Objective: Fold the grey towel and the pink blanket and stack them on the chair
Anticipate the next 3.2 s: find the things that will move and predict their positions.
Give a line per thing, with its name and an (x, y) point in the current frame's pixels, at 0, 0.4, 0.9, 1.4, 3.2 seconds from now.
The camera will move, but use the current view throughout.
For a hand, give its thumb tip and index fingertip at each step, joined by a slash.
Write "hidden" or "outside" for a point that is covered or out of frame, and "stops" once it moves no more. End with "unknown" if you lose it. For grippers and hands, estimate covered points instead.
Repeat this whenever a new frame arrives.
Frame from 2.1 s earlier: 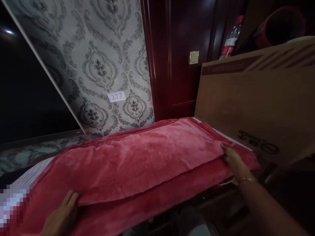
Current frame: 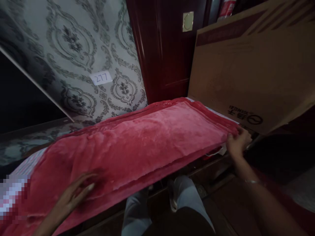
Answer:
pink fleece blanket: (143, 147) (140, 145) (150, 140) (150, 142) (143, 139)
left hand: (96, 183)/(99, 176) (138, 139)/(142, 137) (125, 123)/(123, 126) (120, 119)/(120, 122) (170, 147)/(171, 137)
right hand: (225, 132)/(227, 129) (173, 128)/(170, 127) (186, 103)/(186, 103) (186, 101)/(186, 103) (203, 114)/(208, 118)

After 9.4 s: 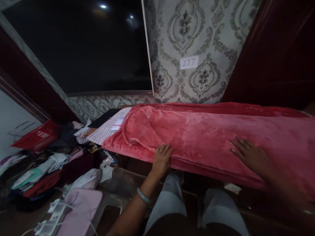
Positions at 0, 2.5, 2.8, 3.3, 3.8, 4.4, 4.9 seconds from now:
pink fleece blanket: (212, 141) (221, 139) (223, 139) (219, 138) (219, 134) (219, 131) (206, 130)

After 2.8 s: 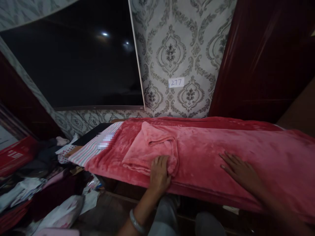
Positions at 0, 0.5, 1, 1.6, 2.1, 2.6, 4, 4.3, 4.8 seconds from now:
pink fleece blanket: (214, 156) (209, 156) (209, 151) (208, 147) (196, 148) (194, 148) (216, 155) (216, 157) (221, 156)
left hand: (165, 174)/(168, 157) (167, 175)/(171, 162) (169, 178)/(175, 165) (178, 176)/(182, 165) (181, 166)/(180, 159) (155, 167)/(155, 149) (130, 167)/(129, 152) (129, 167)/(131, 155) (129, 169)/(133, 158)
right hand: (223, 166)/(220, 156) (164, 148)/(157, 138) (175, 131)/(176, 133) (179, 130)/(179, 133) (180, 148)/(182, 146) (174, 137)/(174, 138) (179, 164)/(181, 148) (178, 163)/(181, 164) (182, 169)/(184, 165)

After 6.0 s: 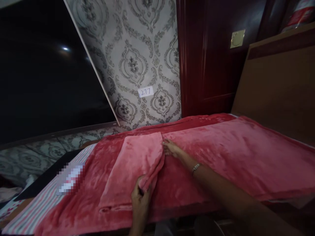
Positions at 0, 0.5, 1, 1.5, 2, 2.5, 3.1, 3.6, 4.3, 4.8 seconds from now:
pink fleece blanket: (199, 157) (198, 154) (202, 154) (201, 153) (193, 156) (177, 154) (181, 153) (202, 158) (206, 163) (198, 165)
left hand: (149, 182)/(150, 176) (160, 199)/(169, 186) (167, 199)/(173, 184) (142, 170)/(138, 158) (137, 180)/(132, 166) (139, 184)/(131, 168) (140, 184)/(131, 168) (140, 177)/(131, 166) (169, 204)/(167, 184) (120, 207)/(120, 189)
right hand: (161, 143)/(162, 139) (162, 138)/(163, 130) (162, 137)/(164, 129) (159, 141)/(161, 132) (157, 149)/(159, 141) (129, 149)/(127, 144) (134, 149)/(134, 143) (175, 162)/(174, 151) (169, 185)/(169, 165) (173, 188)/(171, 168)

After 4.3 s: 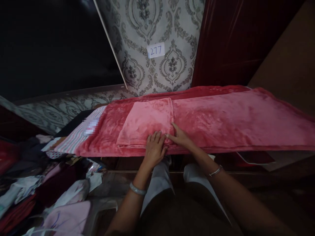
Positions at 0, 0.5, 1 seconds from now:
pink fleece blanket: (202, 121) (194, 122) (189, 121)
left hand: (165, 147)/(166, 135) (129, 145)/(128, 135) (126, 150)/(122, 135)

